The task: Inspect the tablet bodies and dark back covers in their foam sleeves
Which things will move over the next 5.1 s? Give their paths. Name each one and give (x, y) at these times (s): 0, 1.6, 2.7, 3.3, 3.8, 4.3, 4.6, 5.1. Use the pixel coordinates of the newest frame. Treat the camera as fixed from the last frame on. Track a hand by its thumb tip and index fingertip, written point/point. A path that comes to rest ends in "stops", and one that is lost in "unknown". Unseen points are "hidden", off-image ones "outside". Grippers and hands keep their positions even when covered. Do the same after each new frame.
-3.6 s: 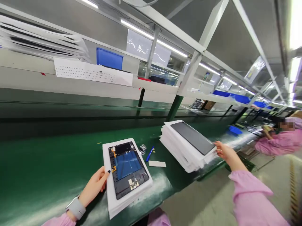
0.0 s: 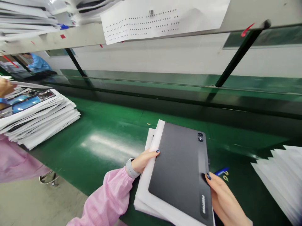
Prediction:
dark tablet back cover: (182, 171) (177, 165) (187, 173) (185, 215) (195, 220) (176, 183) (165, 186) (168, 187)
white foam sheet: (176, 175) (176, 174) (168, 170) (197, 193) (202, 200) (177, 179) (170, 186) (170, 185)
left hand: (160, 151)/(164, 155) (159, 152)/(160, 153) (171, 186)/(181, 158) (177, 200)/(188, 189) (181, 203)/(192, 200) (162, 170)/(170, 157) (154, 168)/(164, 156) (155, 173)/(164, 165)

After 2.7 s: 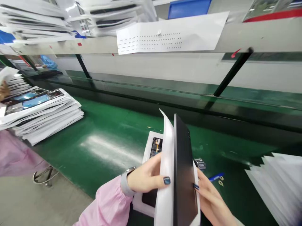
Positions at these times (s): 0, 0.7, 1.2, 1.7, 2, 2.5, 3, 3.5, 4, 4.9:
dark tablet back cover: (184, 173) (181, 205) (190, 208) (173, 182) (164, 185) (166, 187) (170, 190) (171, 187) (167, 177) (178, 158)
white foam sheet: (167, 169) (192, 187) (196, 191) (174, 178) (168, 186) (168, 185) (171, 189) (172, 186) (164, 179) (163, 182)
left hand: (170, 180)/(179, 157) (174, 190)/(184, 184) (178, 192)/(188, 193) (161, 168)/(169, 158) (153, 168)/(163, 158) (155, 173)/(163, 166) (155, 174)/(164, 166) (157, 174)/(165, 166) (154, 156)/(158, 152) (156, 149)/(160, 150)

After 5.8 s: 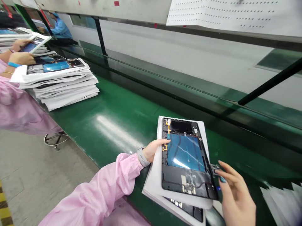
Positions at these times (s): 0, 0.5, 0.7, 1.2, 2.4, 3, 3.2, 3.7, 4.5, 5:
dark tablet back cover: (185, 157) (186, 164) (187, 165) (189, 176) (189, 176) (189, 179) (191, 178) (196, 179) (200, 181) (199, 182)
white foam sheet: (184, 161) (183, 167) (185, 169) (188, 178) (190, 178) (190, 179) (191, 178) (197, 178) (202, 181) (201, 181)
left hand: (169, 142)/(175, 145) (168, 140)/(178, 146) (169, 141)/(177, 145) (171, 144)/(180, 149) (173, 146)/(183, 152) (173, 144)/(181, 151) (172, 143)/(179, 150) (177, 148)/(181, 149) stops
right hand: (217, 178)/(213, 174) (217, 188)/(212, 181) (219, 187)/(216, 172) (210, 190)/(203, 185) (208, 189)/(201, 182) (208, 189)/(202, 184) (209, 191)/(203, 186) (213, 197)/(211, 193) (214, 204)/(209, 196) (216, 208)/(210, 199)

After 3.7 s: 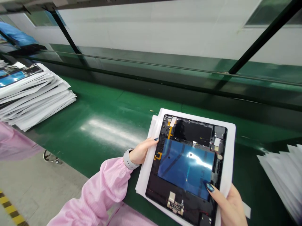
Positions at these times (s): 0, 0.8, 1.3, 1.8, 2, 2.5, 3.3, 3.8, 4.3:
dark tablet back cover: (187, 168) (191, 169) (190, 170) (188, 171) (190, 172) (190, 171) (187, 173) (181, 165) (174, 159)
white foam sheet: (188, 166) (194, 168) (193, 169) (190, 170) (191, 171) (192, 170) (188, 173) (179, 167) (174, 165)
left hand: (161, 140)/(167, 140) (160, 142)/(168, 142) (161, 142)/(168, 142) (162, 142)/(168, 142) (161, 142)/(168, 142) (160, 142)/(168, 143) (158, 142)/(164, 141) (157, 138)/(159, 139) (156, 137)/(153, 123)
right hand: (207, 181)/(206, 176) (209, 188)/(205, 179) (212, 192)/(207, 182) (214, 188)/(210, 180) (216, 191)/(210, 180) (214, 192)/(211, 182) (213, 190)/(209, 178) (202, 174)/(198, 174) (196, 165)/(196, 153)

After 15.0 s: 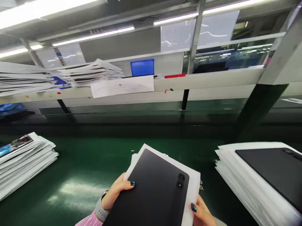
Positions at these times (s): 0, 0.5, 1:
dark tablet back cover: (151, 191) (147, 207) (147, 209)
white foam sheet: (153, 188) (151, 205) (150, 207)
left hand: (134, 184)/(135, 179) (134, 193)/(141, 183) (135, 193)/(143, 185)
right hand: (191, 200)/(180, 190) (184, 208)/(174, 191) (182, 206)/(183, 209)

